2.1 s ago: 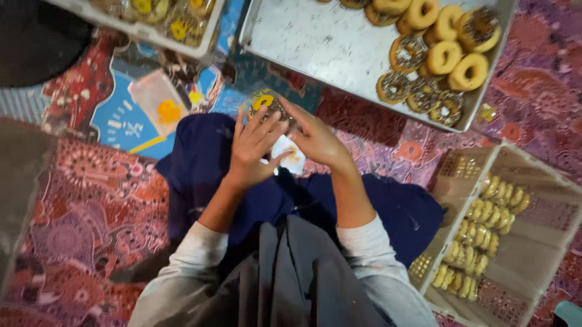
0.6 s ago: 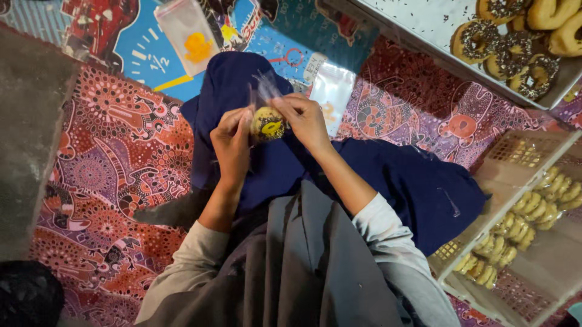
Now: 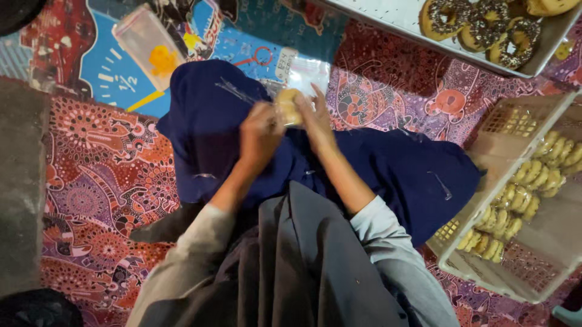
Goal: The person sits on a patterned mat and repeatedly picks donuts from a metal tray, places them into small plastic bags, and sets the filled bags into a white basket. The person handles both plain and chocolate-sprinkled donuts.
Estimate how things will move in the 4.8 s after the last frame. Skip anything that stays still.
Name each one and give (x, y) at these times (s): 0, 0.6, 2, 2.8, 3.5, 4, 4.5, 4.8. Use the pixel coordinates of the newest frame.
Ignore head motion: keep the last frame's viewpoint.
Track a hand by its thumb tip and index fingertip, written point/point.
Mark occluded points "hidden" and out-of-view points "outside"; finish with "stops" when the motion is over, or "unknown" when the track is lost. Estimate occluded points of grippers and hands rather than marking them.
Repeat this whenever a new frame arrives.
chocolate-sprinkled donut: (289, 105) (347, 107) stops
clear bag with yellow logo: (289, 108) (347, 107) stops
chocolate-sprinkled donut: hidden hidden outside outside (176, 132) (183, 170) (208, 151) (206, 147)
clear bag with yellow logo: hidden (307, 85) outside outside (174, 126) (182, 167) (204, 141) (206, 145)
left hand: (280, 113)/(276, 117) (313, 89)/(313, 82) outside (246, 39)/(228, 6) (186, 117)/(188, 109) (194, 134)/(196, 124) (167, 140)/(158, 125) (190, 133)/(197, 132)
right hand: (305, 103)/(314, 92) (333, 71)/(344, 60) outside (238, 35)/outside (210, 119)/(212, 104) (197, 128)/(185, 117) (223, 143)/(215, 123) (231, 112)/(219, 115)

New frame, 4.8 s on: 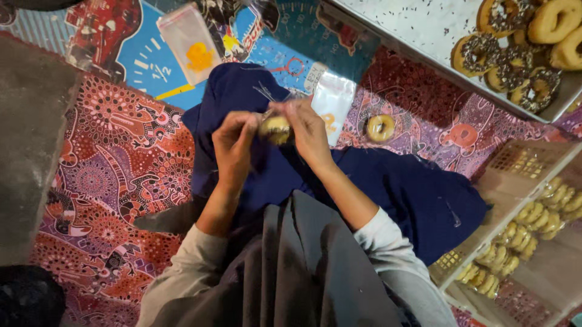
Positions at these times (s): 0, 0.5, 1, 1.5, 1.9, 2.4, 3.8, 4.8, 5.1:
chocolate-sprinkled donut: (380, 128) (380, 128) (407, 145) (437, 163) (575, 185) hidden hidden hidden hidden
clear bag with yellow logo: (380, 128) (380, 128) (407, 145) (437, 163) (575, 185) hidden hidden hidden hidden
chocolate-sprinkled donut: (275, 130) (295, 126) (376, 122) (429, 147) outside (555, 176) stops
clear bag with yellow logo: (275, 128) (296, 124) (375, 124) (429, 144) outside (555, 174) stops
chocolate-sprinkled donut: hidden hidden hidden hidden hidden hidden outside (316, 10) (317, 6)
clear bag with yellow logo: hidden hidden hidden hidden (323, 105) (361, 99) outside (298, 5) (300, 9)
left hand: (249, 118)/(255, 119) (289, 140)/(286, 141) (381, 126)/(378, 123) (411, 169)/(441, 145) (315, 103)/(320, 90) (369, 105)/(379, 98) outside (309, 10)/outside (335, 65)/(303, 42)
right hand: (290, 106)/(276, 107) (314, 129)/(319, 121) (399, 114)/(396, 116) (451, 143)/(431, 134) outside (438, 123)/(446, 108) outside (321, 44)/(340, 8) (323, 44)/(338, 9)

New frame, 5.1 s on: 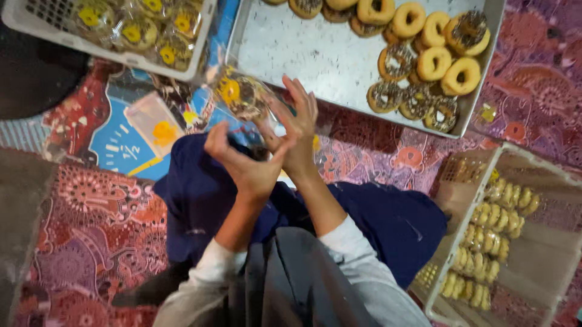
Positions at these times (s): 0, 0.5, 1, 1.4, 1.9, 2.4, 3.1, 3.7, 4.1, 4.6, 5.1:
chocolate-sprinkled donut: (244, 97) (237, 135) (230, 168) (226, 191) (248, 202) (233, 202) (220, 156) (323, 166) stops
clear bag with yellow logo: (238, 94) (243, 163) (219, 186) (224, 183) (247, 196) (231, 192) (220, 155) (323, 166) stops
clear bag with yellow logo: (316, 144) (316, 144) (316, 144) (316, 144) (316, 144) (316, 144) (316, 144) (316, 144) (319, 136) (280, 132) (240, 104)
left hand: (275, 131)/(243, 119) (232, 168)/(235, 161) (214, 179)/(217, 174) (210, 182)/(213, 171) (224, 181)/(228, 179) (206, 177)/(209, 174) (202, 172)/(203, 183) (317, 111)/(312, 110) (312, 128)/(311, 126) (272, 117)/(271, 116) (236, 109)/(224, 92)
right hand: (263, 115)/(268, 90) (246, 161)/(243, 148) (230, 187)/(218, 177) (255, 170)/(249, 151) (251, 173)/(245, 175) (248, 182)/(243, 181) (251, 169)/(252, 174) (338, 151)/(342, 144) (328, 130)/(328, 124) (323, 145)/(330, 127) (260, 137)/(255, 120)

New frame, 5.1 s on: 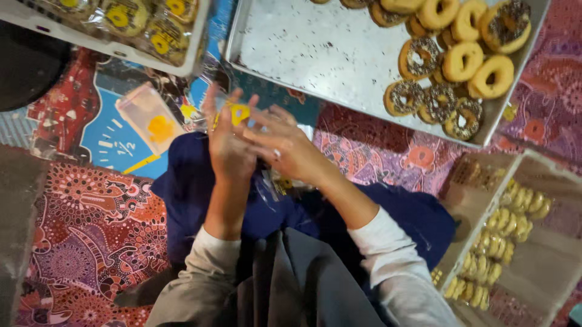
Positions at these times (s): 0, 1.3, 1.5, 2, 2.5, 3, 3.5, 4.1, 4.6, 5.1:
chocolate-sprinkled donut: (324, 170) (324, 170) (324, 170) (324, 170) (324, 170) (324, 170) (329, 172) (330, 174) (350, 176) (411, 189)
clear bag with yellow logo: (324, 170) (324, 170) (324, 170) (324, 170) (324, 170) (324, 170) (329, 172) (328, 175) (350, 177) (411, 189)
chocolate-sprinkled donut: hidden (246, 126) (238, 156) (222, 216) (228, 206) (222, 186) (350, 167) (355, 175) (357, 157) (425, 195)
clear bag with yellow logo: (235, 114) (241, 117) (245, 179) (219, 205) (225, 193) (222, 184) (348, 166) (355, 174) (358, 154) (423, 194)
left hand: (229, 119)/(215, 99) (277, 172)/(253, 146) (234, 188)/(234, 183) (214, 194)/(215, 185) (201, 195)/(196, 181) (201, 198)/(204, 200) (321, 174)/(319, 167) (343, 163)/(347, 158) (355, 163)/(355, 141) (412, 199)/(419, 175)
right hand: (258, 148)/(252, 129) (260, 147)/(259, 106) (248, 188)/(245, 175) (222, 202)/(209, 191) (244, 191)/(236, 177) (251, 183)/(252, 185) (355, 164)/(351, 159) (356, 166)/(356, 154) (380, 177)/(397, 156) (431, 187)/(413, 173)

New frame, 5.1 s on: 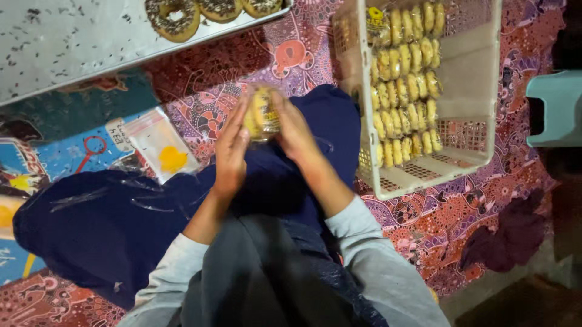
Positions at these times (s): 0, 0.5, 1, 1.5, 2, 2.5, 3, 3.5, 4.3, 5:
chocolate-sprinkled donut: (256, 114) (442, 67) (393, 108) (393, 108) (393, 108) (393, 112) hidden hidden hidden hidden
clear bag with yellow logo: (256, 114) (442, 67) (393, 108) (393, 108) (393, 108) (393, 112) hidden hidden hidden hidden
chocolate-sprinkled donut: (267, 113) (463, 61) (385, 91) (412, 77) (401, 88) (404, 97) (392, 70) stops
clear bag with yellow logo: (267, 113) (463, 61) (385, 91) (413, 76) (401, 87) (403, 97) (391, 69) stops
clear bag with yellow logo: (162, 145) (186, 141) (185, 152) (190, 153) (204, 152) (207, 156) (204, 154) (210, 149) (192, 149) (102, 104)
left hand: (244, 127)/(239, 99) (198, 135)/(187, 125) (189, 135)/(184, 135) (185, 133)/(187, 129) (209, 146)/(206, 136) (208, 141)/(206, 138) (206, 140)/(205, 135) (199, 138)/(200, 136) (180, 141)/(178, 135) (119, 134)/(73, 124)
right hand: (285, 97)/(269, 94) (485, 61)/(477, 59) (391, 71)/(394, 71) (330, 109)/(326, 91) (398, 87)/(409, 84) (398, 93)/(398, 90) (417, 53)/(418, 52) (229, 146)/(219, 123) (198, 135)/(199, 133) (140, 129)/(104, 109)

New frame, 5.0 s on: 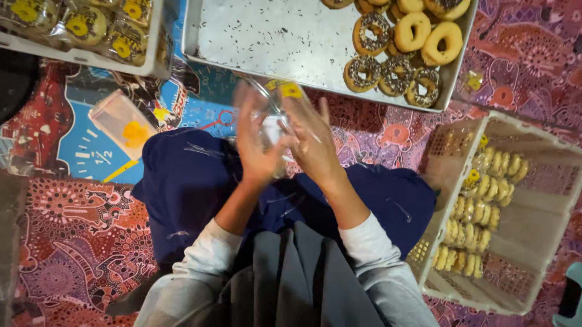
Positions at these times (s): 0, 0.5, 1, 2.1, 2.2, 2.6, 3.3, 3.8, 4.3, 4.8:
chocolate-sprinkled donut: hidden outside (189, 80) (186, 223) (186, 220) (176, 216) (183, 182) (314, 142) (322, 143) hidden
clear bag with yellow logo: (282, 104) (155, 67) (163, 74) (186, 208) (183, 212) (171, 208) (183, 180) (314, 142) (322, 143) hidden
clear bag with yellow logo: hidden hidden hidden (265, 154) (265, 154) (265, 154) (265, 154) (278, 149) (273, 153) (286, 173)
left hand: (282, 131)/(260, 108) (128, 70)/(151, 62) (127, 77)/(149, 53) (182, 190)/(193, 182) (188, 191)/(194, 182) (173, 201)/(174, 187) (173, 198)/(179, 205) (272, 150)/(269, 141) (267, 142)/(256, 120) (280, 152)/(279, 152)
right hand: (285, 132)/(277, 108) (262, 1)/outside (217, 115)/(226, 78) (194, 200)/(201, 196) (196, 199)/(190, 192) (225, 177)/(218, 159) (217, 181)/(218, 182) (325, 134)/(327, 129) (279, 135)/(278, 128) (290, 143)/(292, 120)

